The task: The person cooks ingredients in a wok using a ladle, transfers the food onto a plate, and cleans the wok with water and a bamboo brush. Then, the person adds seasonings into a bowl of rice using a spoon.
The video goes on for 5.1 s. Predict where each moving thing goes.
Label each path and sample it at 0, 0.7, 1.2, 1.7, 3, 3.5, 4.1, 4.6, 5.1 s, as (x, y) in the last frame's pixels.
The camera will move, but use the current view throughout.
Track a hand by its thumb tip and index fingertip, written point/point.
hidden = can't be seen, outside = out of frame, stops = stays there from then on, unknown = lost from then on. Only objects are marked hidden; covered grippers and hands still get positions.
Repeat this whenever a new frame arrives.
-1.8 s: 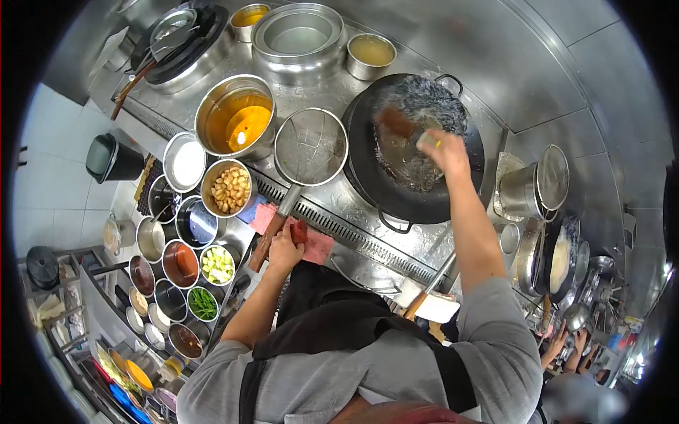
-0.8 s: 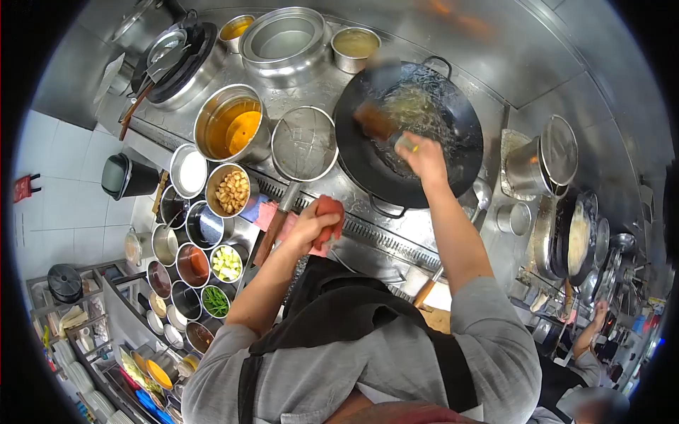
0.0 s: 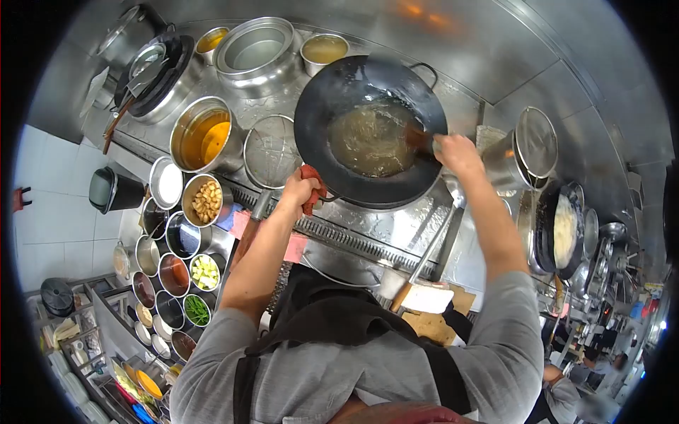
large black wok: (370, 131) (368, 127) (367, 131) (370, 131) (367, 130) (368, 131) (369, 138) (360, 140) (380, 142)
bamboo wok brush: (426, 142) (389, 98) (425, 112) (407, 157) (415, 122) (421, 152) (432, 176) (422, 200) (370, 220)
red cloth: (311, 187) (310, 182) (302, 177) (302, 178) (303, 178) (304, 177) (298, 178) (278, 183) (293, 192)
left hand: (318, 183)/(317, 175) (312, 178)/(312, 168) (304, 174)/(308, 167) (305, 174)/(308, 166) (305, 173)/(308, 165) (306, 173)/(309, 166) (304, 183)/(306, 170) (288, 194)/(266, 156) (304, 211)/(279, 162)
right hand: (437, 150)/(435, 136) (403, 113)/(405, 101) (422, 133)/(428, 125) (418, 166)/(420, 148) (416, 133)/(422, 124) (421, 160)/(426, 148) (448, 201)/(454, 185) (452, 247)/(456, 230) (405, 271)/(408, 248)

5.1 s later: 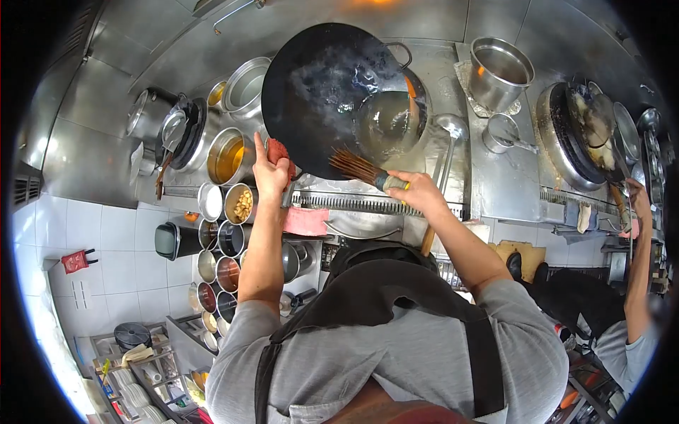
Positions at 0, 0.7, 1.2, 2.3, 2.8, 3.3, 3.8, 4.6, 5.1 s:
large black wok: (336, 102) (351, 119) (355, 102) (344, 104) (344, 104) (344, 104) (344, 104) hidden hidden
bamboo wok brush: (368, 172) (474, 145) (452, 195) (463, 195) (463, 195) (463, 195) hidden hidden hidden
red cloth: (280, 158) (299, 176) (345, 167) (305, 213) (304, 219) (304, 219) (304, 219) hidden hidden
long steel ladle with wooden handle: (446, 175) (446, 175) (446, 175) (245, 96) (254, 84) (345, 106) (360, 142) hidden hidden
left hand: (282, 162)/(256, 136) (304, 174)/(273, 164) (343, 159)/(342, 157) (284, 220)/(273, 205) (263, 228)/(254, 217) (316, 287)/(314, 283) (334, 333)/(334, 331) (322, 414)/(322, 410) outside
right hand: (390, 192)/(391, 173) (481, 169)/(488, 157) (433, 221)/(443, 209) (252, 106)/(254, 106) (262, 89)/(262, 91) (367, 115)/(369, 112) (374, 149)/(370, 133) (302, 354)/(300, 354) (287, 351)/(286, 351)

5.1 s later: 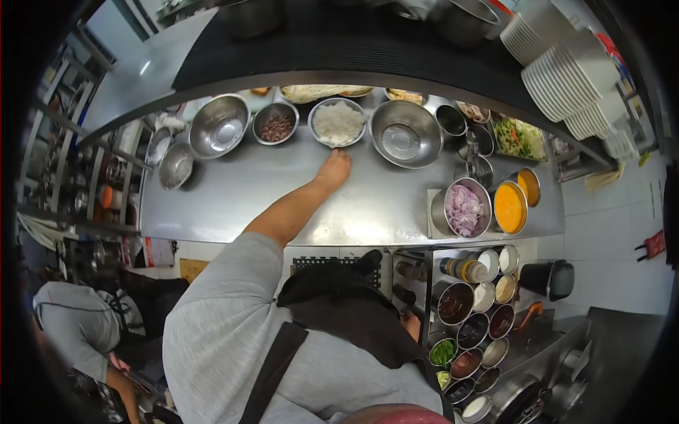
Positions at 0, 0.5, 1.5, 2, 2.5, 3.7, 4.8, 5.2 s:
steel bowl of white rice: (337, 123) (337, 123) (338, 121) (323, 164) (332, 191) (365, 206) (442, 229) (441, 230)
small metal spoon: hidden hidden hidden hidden hidden (491, 291) (500, 278) (497, 274)
left hand: (344, 165)/(345, 160) (328, 169)/(330, 167) (318, 133)/(318, 135) (307, 182)/(307, 177) (310, 205)/(306, 204) (347, 221)/(344, 218) (431, 240)/(433, 235) (431, 240)/(432, 237)
right hand: (401, 318)/(404, 312) (407, 318)/(408, 317) (390, 340)/(394, 336) (391, 327)/(395, 321) (389, 323)/(393, 318) (497, 288)/(498, 286) (500, 282)/(500, 279) (500, 276)/(497, 275)

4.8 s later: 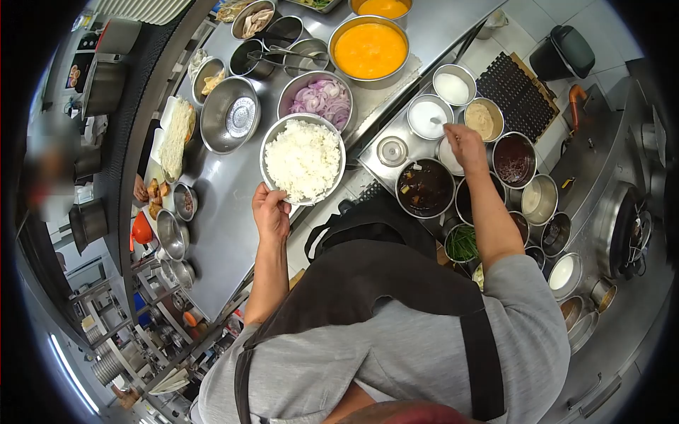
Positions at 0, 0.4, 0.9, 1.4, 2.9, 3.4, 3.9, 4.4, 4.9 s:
steel bowl of white rice: (302, 159) (302, 161) (301, 159) (320, 142) (362, 118) (404, 109) (391, 111) stops
small metal spoon: (446, 125) (446, 119) (444, 120) (460, 103) (476, 88) (519, 104) (502, 124) (497, 128) (499, 129)
left hand: (282, 192)/(277, 188) (282, 192)/(276, 192) (283, 192)/(277, 189) (297, 173)/(291, 172) (330, 140)/(326, 137) (369, 126)/(362, 122) (358, 127)/(353, 124) stops
right hand: (448, 129)/(447, 126) (452, 118)/(449, 118) (454, 119)/(452, 119) (474, 103)/(470, 102) (488, 87)/(484, 87) (515, 94)/(508, 89) (509, 123)/(507, 123) (508, 128)/(504, 129) (510, 130)/(506, 130)

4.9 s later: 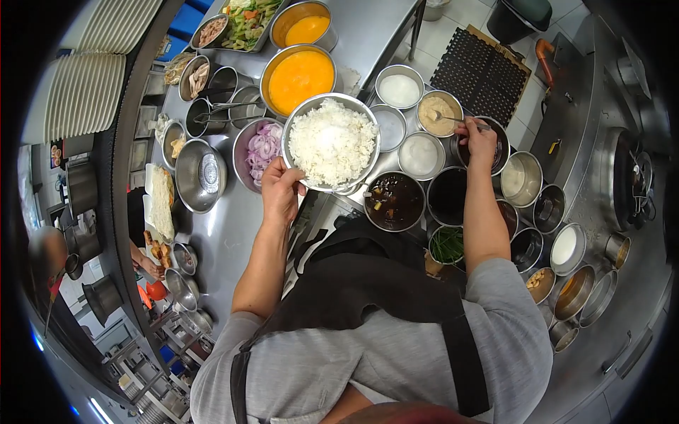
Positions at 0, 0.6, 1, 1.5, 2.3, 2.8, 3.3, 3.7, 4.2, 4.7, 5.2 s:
long steel ladle with wooden handle: hidden hidden hidden hidden hidden hidden hidden (452, 423) outside (481, 417) (482, 406)
steel bowl of white rice: (331, 142) (338, 140) (308, 155) (271, 184) (230, 257) (216, 247) (205, 240) (205, 240) hidden hidden hidden
small metal spoon: (456, 120) (420, 137) (450, 121) (440, 179) hidden hidden hidden hidden hidden hidden hidden
left hand: (301, 171)/(296, 169) (308, 168)/(302, 168) (284, 188)/(278, 188) (254, 221)/(248, 222) (237, 279)/(237, 286) (226, 264)/(226, 267) (266, 280)/(267, 271) (303, 335)/(324, 324) (434, 347)/(447, 340) (464, 380)/(468, 373) (485, 378)/(486, 374)
right hand: (468, 118)/(465, 119) (413, 131)/(404, 123) (455, 115)/(454, 110) (441, 172)/(439, 166) (363, 112)/(370, 111) (415, 170)/(418, 162) (377, 259)/(384, 251) (424, 341)/(427, 336) (448, 408)/(446, 406) (456, 399)/(457, 396) (407, 393)/(407, 397)

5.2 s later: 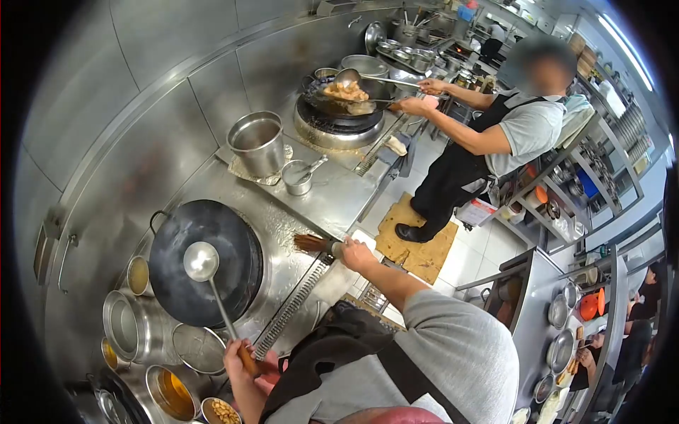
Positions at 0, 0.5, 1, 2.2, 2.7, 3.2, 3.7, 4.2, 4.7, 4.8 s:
bamboo wok brush: (321, 246) (322, 238) (205, 268) (198, 285) (256, 241) (345, 232) (224, 276) (156, 303) (156, 294) (180, 307)
long steel ladle with wooden handle: (223, 310) (219, 317) (205, 333) (206, 336) (200, 304) (277, 242) (301, 271) stops
left hand: (239, 340)/(239, 339) (235, 364)/(221, 355) (220, 368)/(217, 363) (224, 361)/(232, 350) (232, 345)/(221, 338) (294, 278)/(279, 264) (246, 295)/(246, 300) (225, 320)/(226, 330) (219, 322)/(221, 332) (220, 323)/(222, 333)
right hand: (341, 259)/(340, 244) (334, 250)/(338, 248) (225, 255)/(219, 248) (232, 269)/(221, 259) (290, 236)/(285, 223) (371, 239)/(367, 228) (269, 257)/(255, 243) (188, 283)/(180, 273) (189, 279)/(182, 267) (212, 287)/(203, 275)

